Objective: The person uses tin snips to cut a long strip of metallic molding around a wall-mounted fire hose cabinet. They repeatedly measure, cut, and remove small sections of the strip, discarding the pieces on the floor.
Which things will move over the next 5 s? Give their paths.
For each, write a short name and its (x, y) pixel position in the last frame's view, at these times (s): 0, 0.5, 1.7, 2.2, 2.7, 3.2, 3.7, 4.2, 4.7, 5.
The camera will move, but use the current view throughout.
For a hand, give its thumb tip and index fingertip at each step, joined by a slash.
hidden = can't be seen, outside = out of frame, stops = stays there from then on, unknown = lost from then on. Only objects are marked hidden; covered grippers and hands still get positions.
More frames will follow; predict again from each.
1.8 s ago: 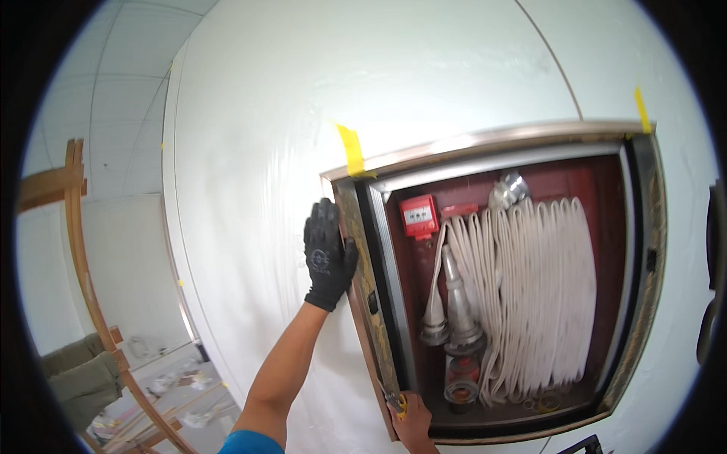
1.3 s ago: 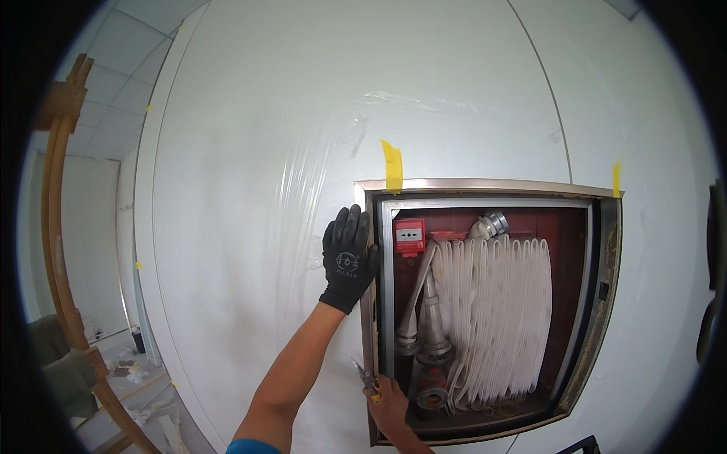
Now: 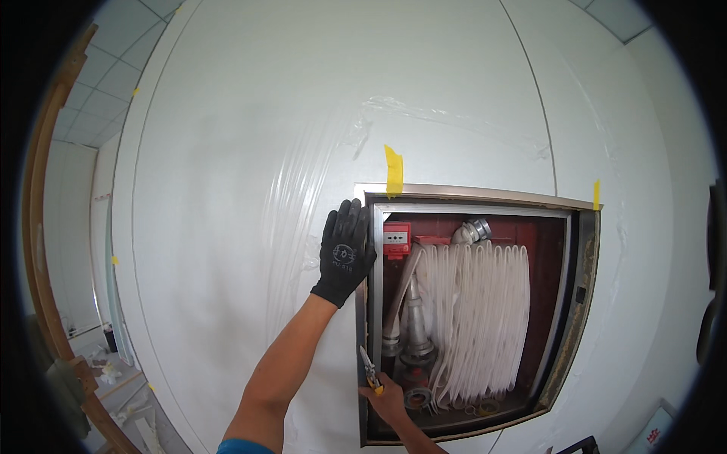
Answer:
long metallic molding strip: (361, 323) (361, 321) (362, 323) (362, 325) (363, 331) (403, 338) (424, 337) (452, 332) (477, 332) (475, 331)
yellow-handled tin snips: (371, 376) (374, 378) (375, 378) (375, 378) (381, 400) (417, 428) (431, 428) (449, 427) (471, 429) (470, 428)
left hand: (372, 243)/(364, 209) (375, 227)/(366, 188) (372, 245)/(364, 211) (375, 247)/(364, 212) (380, 219)/(368, 193) (375, 157)/(376, 148) (373, 149)/(367, 146) (374, 206)/(375, 203) (377, 201)/(376, 197) (376, 210)/(374, 211)
right hand: (358, 390)/(371, 381) (360, 390)/(371, 381) (359, 389)/(371, 387) (360, 390)/(372, 387) (363, 413)/(372, 405) (393, 444)/(402, 428) (408, 442)/(416, 434) (426, 442)/(432, 433) (446, 442)/(452, 433) (447, 444)/(451, 432)

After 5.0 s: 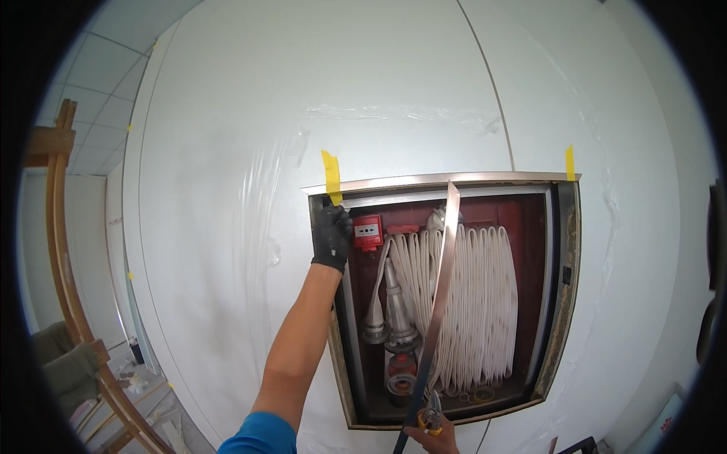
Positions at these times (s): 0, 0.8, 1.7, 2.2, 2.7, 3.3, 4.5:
long metallic molding strip: (437, 318) (427, 319) (338, 331) (331, 319) (327, 314) (324, 309) (326, 308)
yellow-handled tin snips: (433, 417) (424, 415) (365, 386) (355, 366) stops
left hand: (335, 207)/(335, 208) (307, 192)/(307, 196) (291, 206)/(291, 202) (326, 235)/(311, 210) (323, 237)/(311, 207) (323, 205)/(310, 187) (324, 206)/(310, 187)
right hand: (406, 430)/(415, 419) (396, 427)/(406, 419) (353, 397)/(363, 388) (342, 377)/(354, 367) (338, 375)/(348, 367) stops

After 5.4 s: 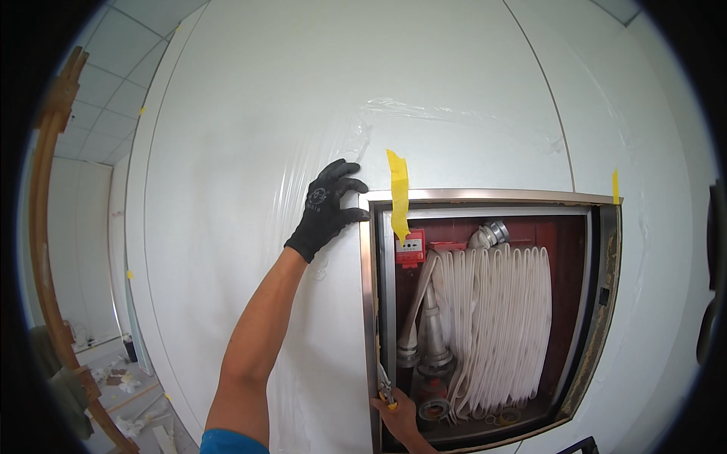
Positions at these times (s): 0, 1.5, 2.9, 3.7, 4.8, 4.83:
long metallic molding strip: (370, 329) (373, 331) (370, 352) (315, 349) outside outside
yellow-handled tin snips: (386, 390) (388, 391) (389, 417) outside outside outside
left hand: (370, 221)/(362, 189) (362, 212)/(363, 192) (371, 252)/(336, 227) (346, 431)/(344, 407) (134, 445)/(139, 431) (133, 444)/(137, 431)
right hand: (373, 400)/(382, 396) (374, 400)/(384, 395) (371, 426)/(383, 419) outside outside outside

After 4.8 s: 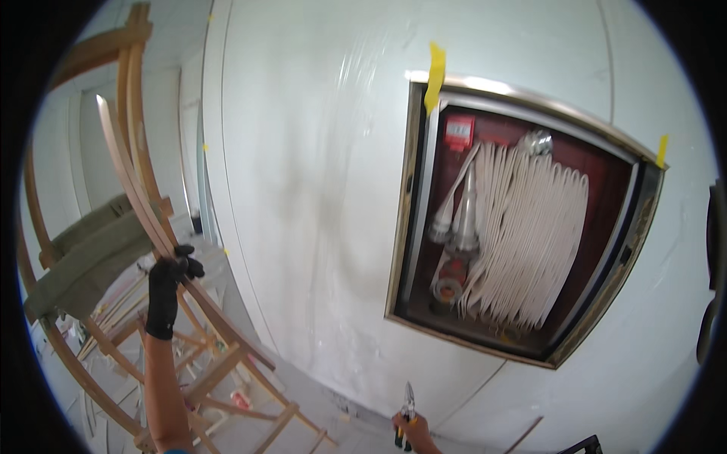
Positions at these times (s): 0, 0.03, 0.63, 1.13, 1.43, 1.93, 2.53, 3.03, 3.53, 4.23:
long metallic molding strip: (176, 263) (178, 264) (177, 256) (185, 234) (172, 212) (128, 218) (137, 211) (120, 220) stops
yellow-handled tin snips: (408, 412) (408, 410) (437, 395) (429, 387) (414, 398) (385, 391) (397, 387) (435, 376) (416, 256) (405, 201)
left hand: (185, 259)/(193, 251) (184, 259)/(191, 250) (155, 220)/(166, 206) (130, 192)/(136, 198) (108, 174)/(113, 177) (92, 209)/(87, 206) (95, 197)/(85, 204) (67, 175)/(60, 170) (439, 280)/(423, 238) (400, 203)/(409, 193)
right hand: (394, 418)/(395, 422) (394, 417)/(395, 421) (416, 415)/(415, 416) (416, 414)/(415, 422) (393, 414)/(394, 417) (375, 411)/(377, 412) (391, 403)/(392, 406) (418, 388)/(419, 393) (408, 284)/(420, 270) (381, 227)/(393, 226)

